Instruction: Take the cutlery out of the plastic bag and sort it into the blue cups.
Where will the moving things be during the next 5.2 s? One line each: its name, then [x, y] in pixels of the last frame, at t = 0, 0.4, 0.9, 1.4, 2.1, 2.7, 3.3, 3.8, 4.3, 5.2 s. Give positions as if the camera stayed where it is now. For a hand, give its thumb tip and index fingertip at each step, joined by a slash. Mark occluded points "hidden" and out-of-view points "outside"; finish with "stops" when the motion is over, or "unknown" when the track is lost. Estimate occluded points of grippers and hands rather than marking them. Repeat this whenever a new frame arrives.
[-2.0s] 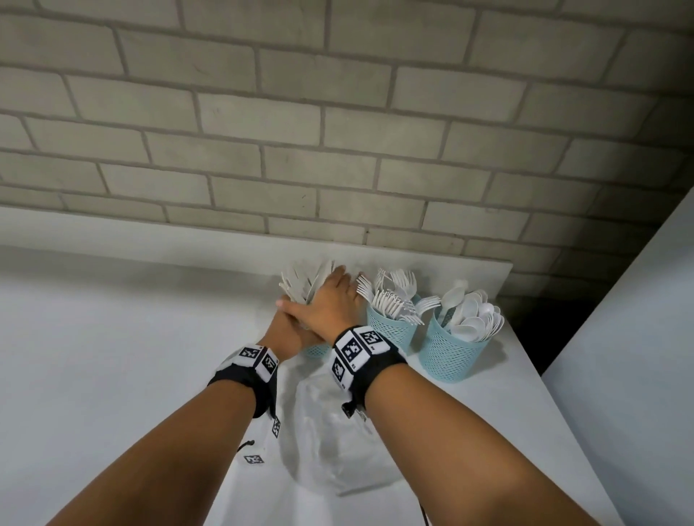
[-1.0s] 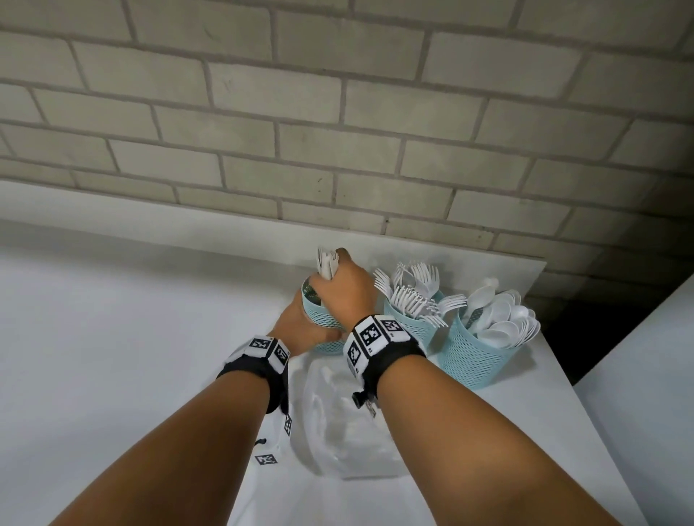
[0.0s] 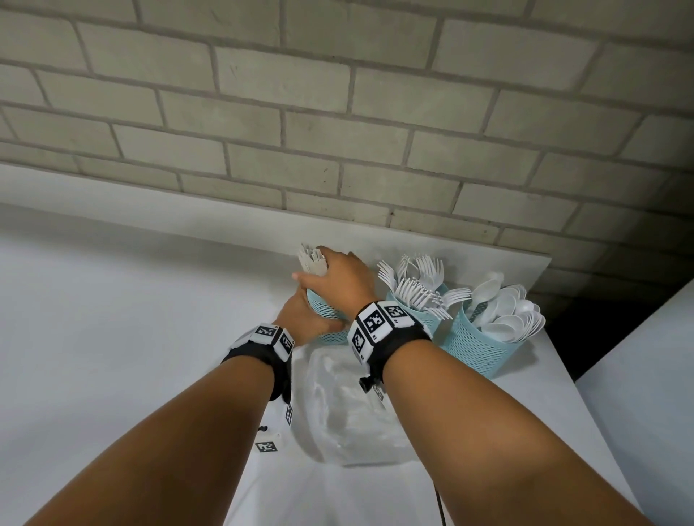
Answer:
bunch of white plastic knives: [314, 264] [333, 259] [320, 262] [325, 262] stops
bunch of white plastic forks: [420, 286] [420, 286] [420, 286] [420, 286] [410, 280] [412, 279] [410, 291] [409, 281] [421, 280] [403, 260]
left hand: [349, 329]/[332, 283] [352, 326]/[328, 275] [351, 327]/[328, 280] [352, 330]/[326, 280] [404, 319]/[377, 320] [446, 321]/[408, 278] [438, 341]/[401, 277] [424, 339]/[415, 286] [431, 336]/[412, 279] [421, 317]/[411, 286]
right hand: [296, 269]/[315, 246] [307, 251]/[332, 230] [305, 263]/[313, 267] [317, 248]/[340, 215] [444, 291]/[453, 279] [447, 278]/[468, 269] [442, 290]/[428, 272] [379, 303]/[447, 234] [413, 260]/[462, 228] [372, 276]/[388, 241]

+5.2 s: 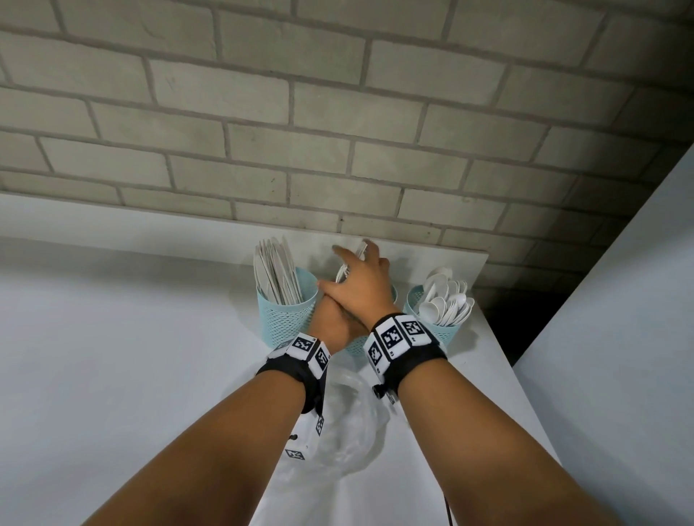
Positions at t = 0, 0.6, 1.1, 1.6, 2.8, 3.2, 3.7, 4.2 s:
bunch of white plastic forks: [349, 264] [343, 279] [349, 283] [359, 281] stops
bunch of white plastic spoons: [445, 299] [445, 299] [445, 299] [445, 299] [433, 306] [427, 294] [421, 286] [419, 290]
left hand: [370, 316]/[360, 288] [377, 327]/[350, 280] [378, 327]/[353, 283] [367, 333]/[351, 317] [450, 344]/[411, 306] [450, 344]/[408, 302] [439, 334]/[406, 296] [447, 340]/[405, 296]
right hand: [321, 281]/[336, 246] [343, 262]/[360, 224] [344, 269]/[354, 266] [429, 222]/[438, 225] [448, 272]/[461, 252] [406, 299]/[442, 248] [405, 290]/[413, 279] [405, 275]/[416, 269]

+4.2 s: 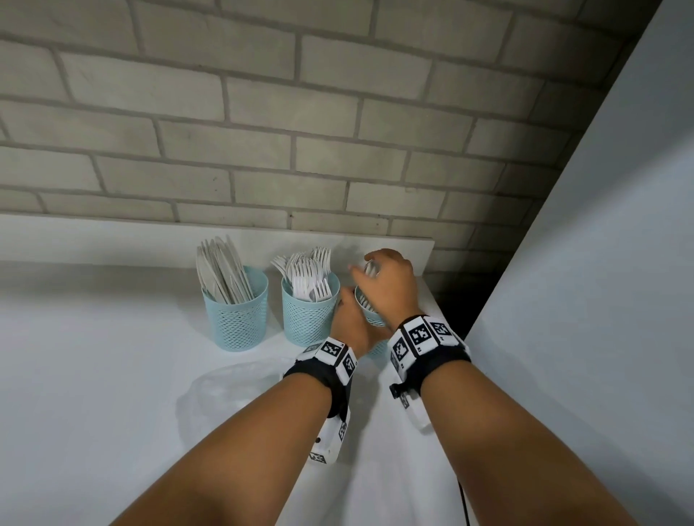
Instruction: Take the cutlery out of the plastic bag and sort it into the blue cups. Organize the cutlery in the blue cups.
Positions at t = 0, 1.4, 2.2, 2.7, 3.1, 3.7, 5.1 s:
bunch of white plastic spoons: [368, 279] [375, 280] [387, 286] stops
clear plastic bag: [228, 397] [228, 397] [228, 397] [272, 435] [281, 403] [274, 330] hidden
left hand: [396, 324]/[356, 286] [389, 322]/[354, 300] [195, 333]/[173, 352] [255, 334]/[266, 340] [261, 329]/[249, 381] [288, 306]/[298, 328] [274, 317]/[302, 337]
right hand: [352, 266]/[363, 259] [374, 249]/[382, 243] [321, 326]/[331, 341] [303, 328]/[264, 362] [301, 336]/[287, 390] [295, 308]/[277, 335] [304, 305]/[264, 333]

